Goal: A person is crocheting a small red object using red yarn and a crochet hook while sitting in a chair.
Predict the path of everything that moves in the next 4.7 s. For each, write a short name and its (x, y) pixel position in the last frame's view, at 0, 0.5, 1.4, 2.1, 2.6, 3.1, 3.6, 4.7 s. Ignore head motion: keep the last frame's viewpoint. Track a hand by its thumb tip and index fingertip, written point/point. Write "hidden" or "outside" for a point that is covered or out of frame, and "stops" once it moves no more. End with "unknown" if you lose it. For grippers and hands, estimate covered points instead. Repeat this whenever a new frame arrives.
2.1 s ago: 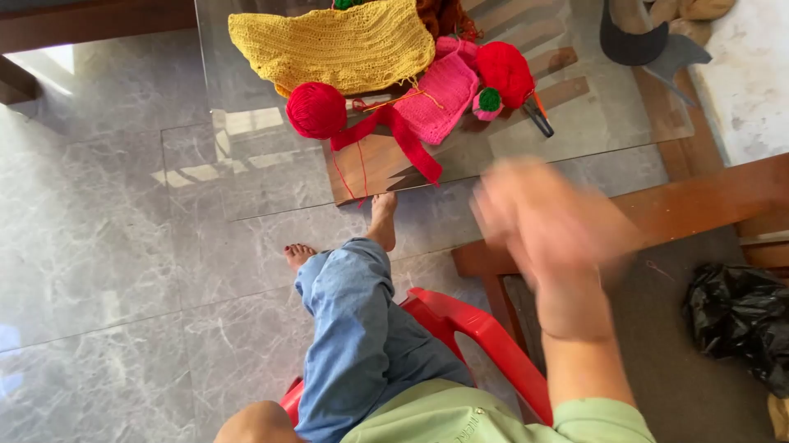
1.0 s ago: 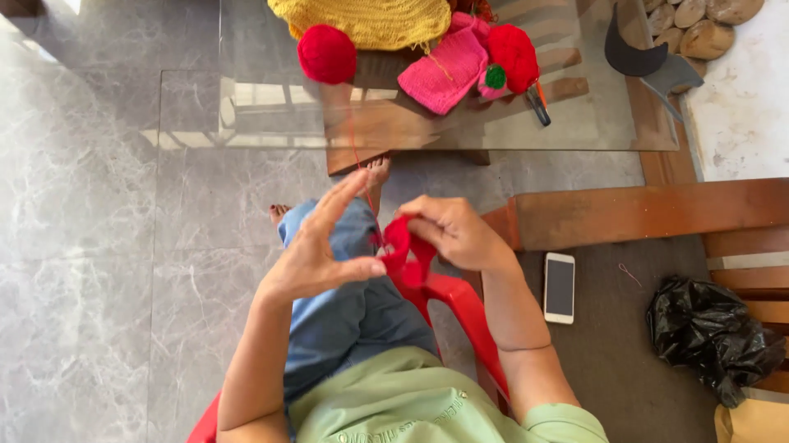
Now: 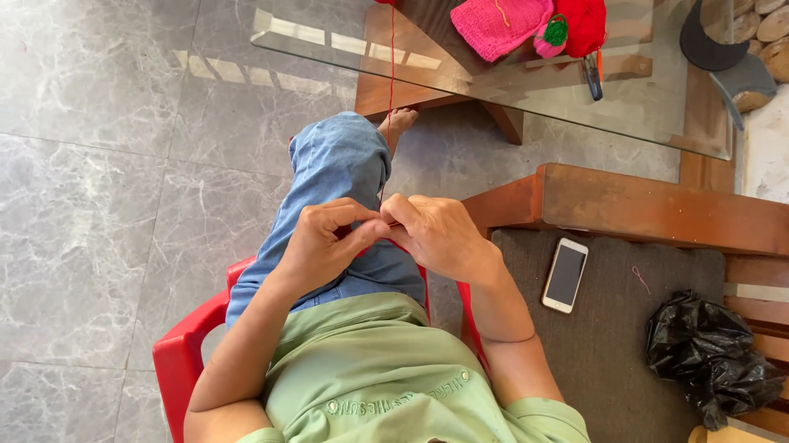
red crochet piece: (385, 226) (372, 210) (410, 213) (444, 227) (436, 237) (422, 215) (419, 229) (387, 228)
orange crochet hook: (398, 189) (411, 179) (453, 190) (479, 190) (479, 195) (470, 231) (469, 186) (433, 240)
left hand: (387, 230)/(385, 221) (367, 200)/(370, 203) (364, 205)/(356, 185) (374, 210)/(383, 180) (408, 244)/(411, 163) (425, 218)/(399, 148) (396, 229)/(391, 176) (405, 225)/(389, 163)
right hand: (384, 227)/(394, 226) (395, 205)/(384, 169) (425, 187)/(412, 188) (470, 187)/(449, 197) (470, 192)/(449, 201) (432, 222)/(433, 212) (465, 184)/(440, 188) (411, 244)/(407, 225)

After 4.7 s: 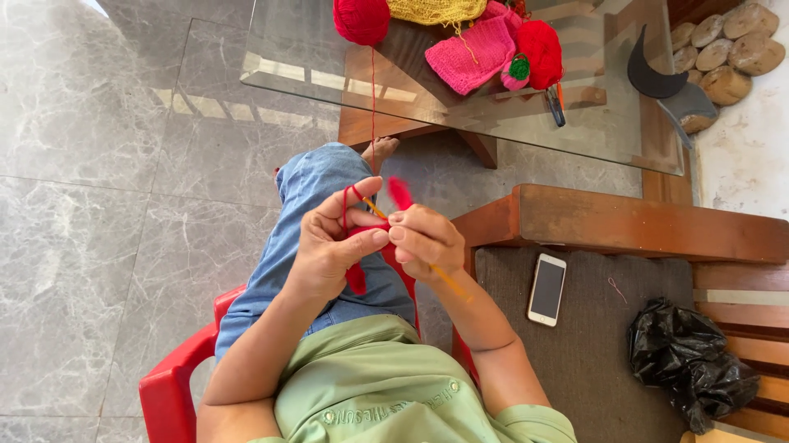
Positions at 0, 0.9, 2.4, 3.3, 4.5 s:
red crochet piece: (374, 237) (390, 235) (250, 212) (441, 239) (412, 213)
orange crochet hook: (417, 247) (435, 220) (284, 158) (493, 216) (457, 202)
left hand: (390, 236)/(373, 180) (392, 231)/(391, 201) (343, 170)/(335, 144) (419, 219)/(419, 204) (417, 209)/(312, 97)
right hand: (396, 254)/(391, 236) (417, 220)/(404, 214) (523, 295)/(538, 286) (466, 213)/(458, 208) (460, 202)/(435, 197)

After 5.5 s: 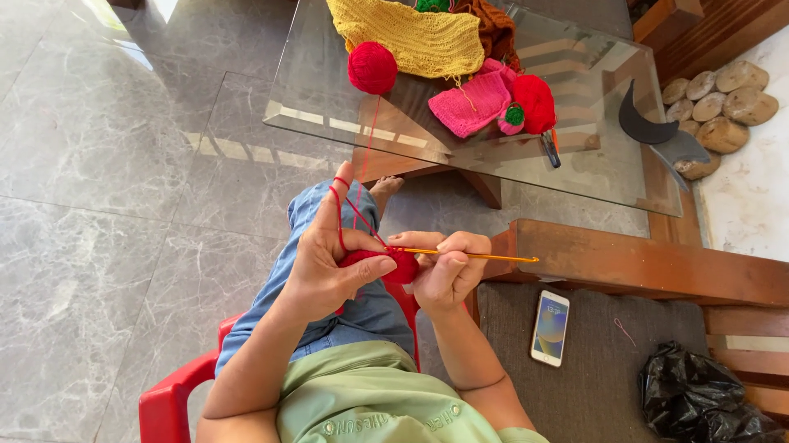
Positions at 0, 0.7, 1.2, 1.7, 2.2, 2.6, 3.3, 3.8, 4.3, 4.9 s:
red crochet piece: (390, 265) (383, 282) (386, 279) (382, 274) (383, 254) (364, 249) (377, 259) (374, 279) (389, 239) (386, 252)
orange crochet hook: (462, 255) (457, 236) (461, 240) (454, 250) (421, 237) (407, 251) (453, 247) (446, 231) (437, 258) (439, 217)
left hand: (397, 268)/(346, 170) (383, 268)/(364, 178) (383, 270)/(360, 182) (380, 263)/(352, 181) (395, 243)/(354, 171) (388, 243)/(333, 170) (381, 258)/(350, 174) (381, 265)/(364, 187) (385, 246)/(357, 182) (380, 256)/(364, 192)
right hand: (468, 261)/(449, 254) (463, 237)/(446, 238) (465, 245)/(449, 244) (461, 255)/(445, 249) (417, 236)/(400, 236) (390, 250)/(388, 240) (447, 250)/(428, 242) (455, 234)/(431, 236) (418, 255)/(413, 240) (448, 216)/(428, 218)

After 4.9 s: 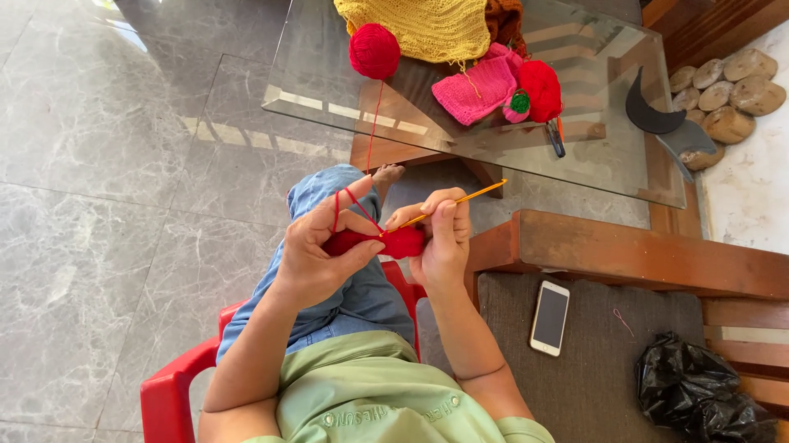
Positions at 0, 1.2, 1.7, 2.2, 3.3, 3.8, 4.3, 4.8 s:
red crochet piece: (388, 242) (379, 245) (387, 259) (402, 251) (386, 248) (389, 253) (384, 241) (366, 268)
orange crochet hook: (444, 207) (421, 254) (446, 229) (446, 223) (462, 240) (440, 243) (439, 246) (460, 240)
left hand: (382, 247)/(367, 181) (383, 250)/(366, 177) (382, 247)/(375, 195) (356, 259)/(346, 171) (384, 239)/(354, 163) (395, 241)/(368, 172) (386, 236)/(353, 168) (370, 255)/(378, 200)
right hand: (452, 206)/(432, 208) (416, 265)/(403, 246) (451, 229)/(431, 230) (450, 221)/(433, 224) (460, 239)/(443, 238) (432, 236)/(422, 233) (434, 252)/(419, 236) (469, 241)/(445, 238)

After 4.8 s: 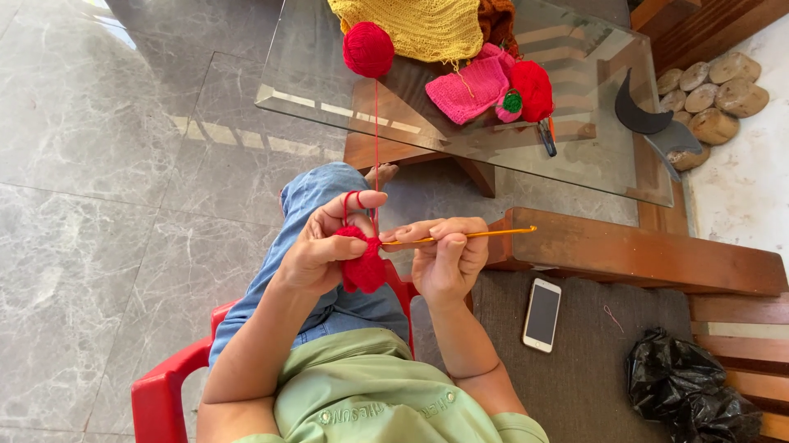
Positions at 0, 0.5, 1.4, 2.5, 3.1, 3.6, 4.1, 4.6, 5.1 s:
red crochet piece: (364, 265) (383, 240) (365, 219) (369, 232) (374, 240) (389, 254) (403, 244) (387, 239) (379, 229)
orange crochet hook: (457, 236) (435, 218) (406, 216) (429, 259) (415, 251) (448, 216) (445, 207) (424, 235) (401, 224)
left hand: (367, 251)/(376, 197) (396, 240)/(375, 192) (386, 219)/(354, 156) (366, 227)/(355, 177) (385, 244)/(366, 175) (377, 234)/(371, 191) (341, 220)/(338, 246) (390, 225)/(356, 155) (376, 226)/(343, 157)
right hand: (466, 238)/(442, 235) (448, 222)/(427, 221) (397, 214)/(394, 209) (408, 250)/(405, 246) (409, 261)/(405, 246) (453, 220)/(439, 222) (451, 206)/(440, 208) (417, 235)/(412, 227) (394, 226)/(394, 221)

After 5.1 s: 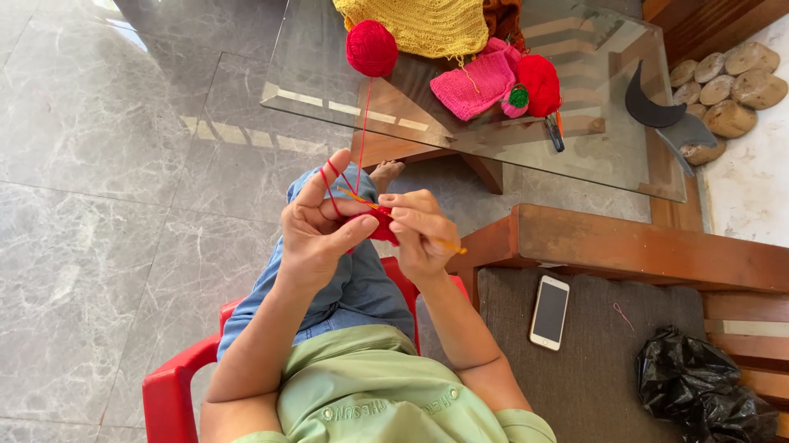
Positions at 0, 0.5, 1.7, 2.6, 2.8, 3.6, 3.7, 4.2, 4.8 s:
red crochet piece: (380, 225) (385, 239) (373, 240) (380, 237) (381, 234) (370, 239) (366, 244) (361, 249) (405, 240)
orange crochet hook: (402, 220) (446, 247) (436, 250) (445, 253) (425, 237) (449, 248) (449, 246) (452, 223) (445, 196)
left hand: (377, 222)/(344, 153) (376, 229)/(363, 169) (378, 231)/(362, 168) (389, 240)/(377, 174) (390, 234)/(368, 174) (364, 234)/(363, 178) (359, 235)/(367, 182) (355, 237)/(373, 197) (380, 230)/(354, 239)
right hand: (395, 222)/(395, 216) (433, 245)/(428, 241) (425, 254)/(420, 241) (428, 250)/(430, 239) (408, 236)/(416, 229) (440, 248)/(439, 245) (442, 249)/(441, 244) (453, 225)/(453, 220) (452, 191)/(450, 189)

